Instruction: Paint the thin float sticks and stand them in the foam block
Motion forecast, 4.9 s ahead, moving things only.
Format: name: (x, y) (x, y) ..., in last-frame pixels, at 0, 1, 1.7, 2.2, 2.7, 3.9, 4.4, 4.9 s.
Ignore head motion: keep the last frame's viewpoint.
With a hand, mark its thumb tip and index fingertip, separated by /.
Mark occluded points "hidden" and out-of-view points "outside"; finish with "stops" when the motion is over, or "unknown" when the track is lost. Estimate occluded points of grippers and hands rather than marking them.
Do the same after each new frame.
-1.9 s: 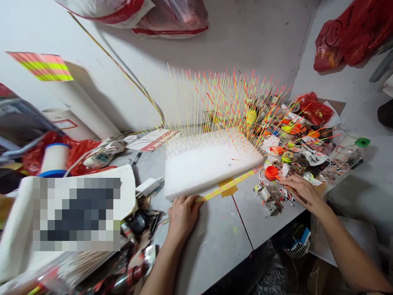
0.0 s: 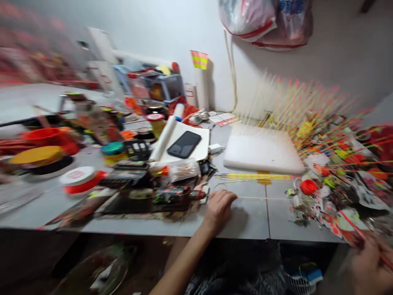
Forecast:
orange-tipped paintbrush: (365, 238) (318, 237) (316, 237) (313, 235) (315, 234) (302, 235) (300, 239) (293, 234)
thin yellow-banded float stick: (252, 198) (266, 196) (267, 197) (266, 196) (266, 196) (257, 196) stops
left hand: (232, 198)/(237, 200) (249, 196)/(253, 197) (250, 196)/(253, 196) (249, 195)/(252, 196) (249, 196)/(252, 196) (239, 196)/(242, 196) stops
right hand: (365, 237)/(359, 235) (313, 223)/(313, 225) (310, 222)/(311, 223) (308, 221)/(309, 221) (311, 221)/(311, 222) (298, 221)/(298, 220) (296, 225)/(296, 225) (290, 221)/(289, 220)

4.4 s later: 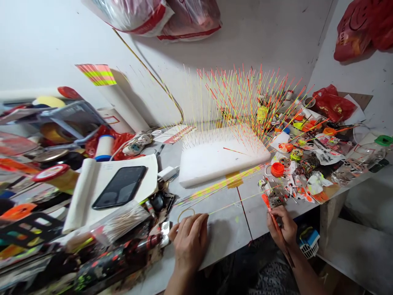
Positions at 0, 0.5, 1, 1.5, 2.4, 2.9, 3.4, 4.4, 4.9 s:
orange-tipped paintbrush: (277, 227) (270, 225) (272, 226) (262, 230) (257, 234) (253, 233) (253, 234) (243, 236) (261, 231)
thin yellow-banded float stick: (226, 207) (225, 208) (226, 207) (223, 209) (222, 210) (221, 210) stops
right hand: (271, 215)/(270, 215) (265, 214)/(263, 214) (266, 216)/(265, 215) (258, 219)/(256, 220) (254, 227)/(251, 229) (249, 224)/(245, 224) (250, 227)/(248, 228) (239, 229)/(236, 229) (257, 229)/(256, 229)

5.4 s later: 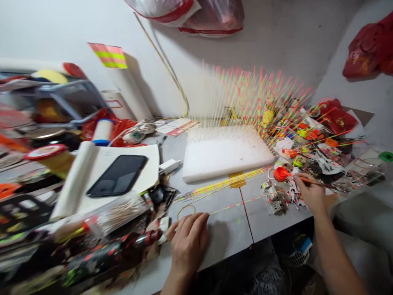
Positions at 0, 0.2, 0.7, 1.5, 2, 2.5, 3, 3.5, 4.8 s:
orange-tipped paintbrush: (304, 179) (300, 170) (300, 170) (255, 248) (233, 250) (235, 248) (235, 247) (235, 258) (243, 255)
thin yellow-banded float stick: (225, 209) (226, 208) (226, 208) (220, 212) stops
left hand: (204, 219)/(209, 216) (204, 217)/(208, 215) (205, 218)/(208, 216) (198, 223)/(204, 219) stops
right hand: (297, 178)/(295, 177) (291, 168)/(289, 171) (287, 170)/(286, 174) (250, 244)/(249, 244) (231, 241)/(226, 242) (232, 239)/(227, 238) (232, 237)/(228, 237) (231, 248)/(225, 250) (239, 246)/(235, 248)

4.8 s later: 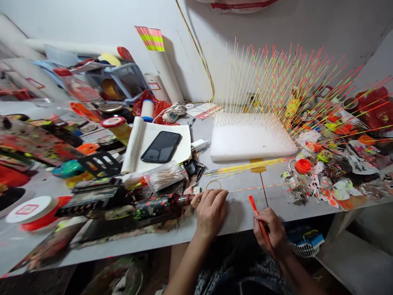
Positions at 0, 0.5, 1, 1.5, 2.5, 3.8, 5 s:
orange-tipped paintbrush: (262, 228) (243, 229) (243, 226) (244, 225) (232, 228) (232, 241) (222, 231)
thin yellow-banded float stick: (240, 190) (236, 193) (236, 193) (236, 193) (230, 194) stops
left hand: (224, 195)/(228, 193) (216, 198)/(223, 196) (218, 198)/(224, 196) (217, 198)/(224, 196) (208, 201)/(215, 197) (203, 201)/(211, 199) (203, 202)/(211, 197)
right hand: (258, 220)/(256, 221) (240, 221)/(236, 219) (241, 217)/(237, 216) (242, 218)/(238, 216) (231, 220)/(224, 219) (230, 235)/(224, 236) (221, 223)/(214, 220)

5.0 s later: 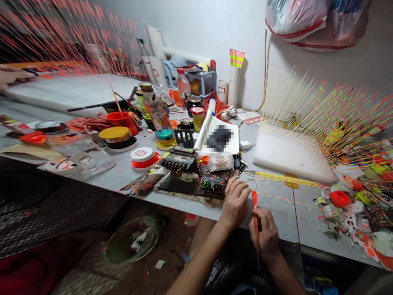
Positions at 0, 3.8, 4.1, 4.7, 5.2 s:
orange-tipped paintbrush: (256, 225) (311, 237) (312, 239) (345, 239) (364, 202)
right hand: (256, 218)/(251, 212) (306, 229)/(306, 226) (305, 229)/(306, 227) (339, 233)/(341, 232) (352, 193)/(347, 197)

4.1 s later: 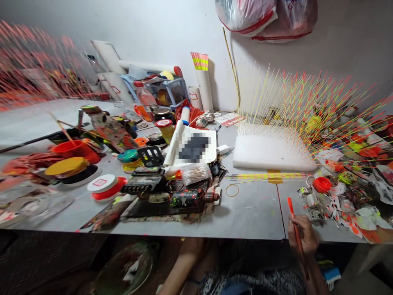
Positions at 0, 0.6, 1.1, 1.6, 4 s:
orange-tipped paintbrush: (297, 234) (329, 226) (344, 185) (342, 187) hidden
thin yellow-banded float stick: hidden hidden (274, 174) (275, 174) (268, 199)
right hand: (291, 224)/(290, 222) (323, 221)/(325, 220) (333, 178)/(330, 183) (335, 181)/(331, 185) unknown

